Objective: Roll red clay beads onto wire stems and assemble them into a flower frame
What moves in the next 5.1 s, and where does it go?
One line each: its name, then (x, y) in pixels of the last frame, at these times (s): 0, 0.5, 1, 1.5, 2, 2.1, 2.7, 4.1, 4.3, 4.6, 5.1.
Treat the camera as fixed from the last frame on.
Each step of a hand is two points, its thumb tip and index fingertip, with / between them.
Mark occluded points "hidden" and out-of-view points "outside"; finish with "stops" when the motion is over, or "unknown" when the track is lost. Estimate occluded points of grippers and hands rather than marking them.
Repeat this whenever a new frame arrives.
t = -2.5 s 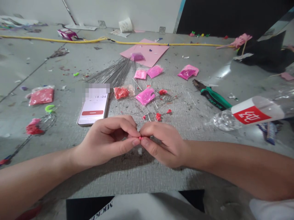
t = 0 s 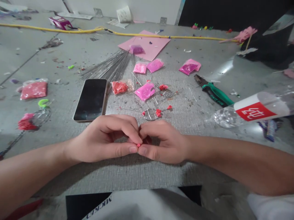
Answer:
tiny red clay bud: (139, 145) (138, 143) (137, 141) stops
left hand: (140, 151)/(142, 152) (135, 139)/(142, 142) (133, 138)/(138, 144) (121, 107)/(121, 94) (132, 120)/(129, 116) (131, 122)/(128, 119) (136, 126)/(134, 122) (136, 128)/(139, 123) (135, 126)/(138, 120) (136, 126)/(137, 122) (134, 124)/(135, 120)
right hand: (137, 154)/(143, 151) (149, 120)/(151, 133) (146, 124)/(150, 135) (145, 125)/(149, 135) (144, 125)/(149, 134) (144, 125)/(149, 134) (140, 130)/(141, 129) (146, 124)/(151, 129) (141, 127)/(144, 130) (139, 131)/(143, 132) (140, 129)/(139, 128)

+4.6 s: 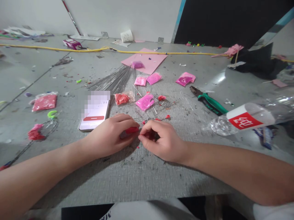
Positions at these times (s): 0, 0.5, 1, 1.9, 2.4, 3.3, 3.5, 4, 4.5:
red clay lump: (131, 130) (130, 128) (126, 124) (129, 125) stops
left hand: (137, 135)/(138, 131) (135, 133)/(136, 129) (133, 124)/(133, 122) (141, 138)/(139, 148) (140, 130)/(136, 138) (139, 128)/(138, 134) (140, 130)/(140, 135) (142, 136)/(135, 144) (141, 134)/(134, 144)
right hand: (140, 139)/(144, 140) (141, 138)/(140, 137) (141, 135)/(139, 135) (138, 146)/(143, 143) (145, 134)/(140, 133) (142, 134)/(141, 133) (146, 136)/(138, 135) (141, 140)/(136, 138) (142, 138)/(136, 137)

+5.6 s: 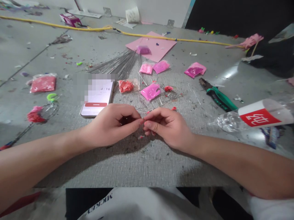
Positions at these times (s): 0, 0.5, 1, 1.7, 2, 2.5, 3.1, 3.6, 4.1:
tiny red clay bud: (142, 137) hidden hidden (143, 121) (145, 128) (147, 129) stops
left hand: (142, 121)/(138, 128) (139, 137)/(143, 138) (138, 138)/(142, 138) (141, 121)/(143, 122) (142, 128)/(144, 130) (144, 133)/(147, 132) (145, 131)/(146, 132) (146, 133)/(149, 132) (147, 132)/(149, 130)
right hand: (143, 126)/(145, 122) (144, 127)/(148, 122) (145, 124)/(148, 123) (156, 116)/(153, 121) (154, 139)/(150, 141) (154, 148)/(148, 143) (155, 147)/(147, 140) (152, 135)/(148, 139) (153, 139)/(150, 141)

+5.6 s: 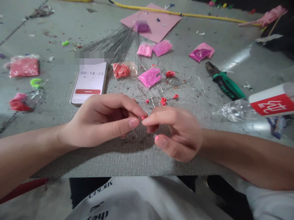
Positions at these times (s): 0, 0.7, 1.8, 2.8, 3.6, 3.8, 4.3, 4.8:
tiny red clay bud: (143, 118) (143, 117) (142, 111) (144, 115) (146, 118) stops
left hand: (141, 123)/(147, 121) (143, 123)/(146, 123) (143, 115)/(145, 119) (147, 119)/(151, 121) (146, 123)/(149, 122) stops
right hand: (156, 142)/(144, 131) (159, 146)/(144, 132) (149, 130)/(150, 136) (147, 123)/(150, 132) stops

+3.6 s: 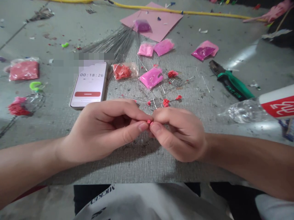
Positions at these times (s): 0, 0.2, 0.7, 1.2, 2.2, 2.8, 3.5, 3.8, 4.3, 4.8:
tiny red clay bud: (149, 122) (149, 122) (149, 122) (149, 123) (150, 128) (150, 131) (145, 132) (143, 132) (141, 133) (141, 133)
red clay lump: hidden hidden hidden hidden (133, 103) (133, 103) (133, 103) (133, 103) (129, 107) (135, 110)
left hand: (149, 127)/(152, 127) (150, 128)/(153, 127) (149, 128)/(151, 126) (149, 129)/(151, 127) (148, 134)/(157, 131) (150, 141)/(160, 136) (138, 135)/(141, 136) (138, 135)/(144, 135) (134, 114)/(139, 104) (134, 117)/(140, 110)
right hand: (150, 128)/(154, 138) (151, 128)/(155, 139) (150, 127)/(154, 138) (151, 127)/(154, 137) (150, 134)/(171, 145) (148, 137)/(165, 143) (158, 121)/(167, 135) (156, 121)/(164, 135) (155, 119)/(161, 131) (155, 118)/(153, 118)

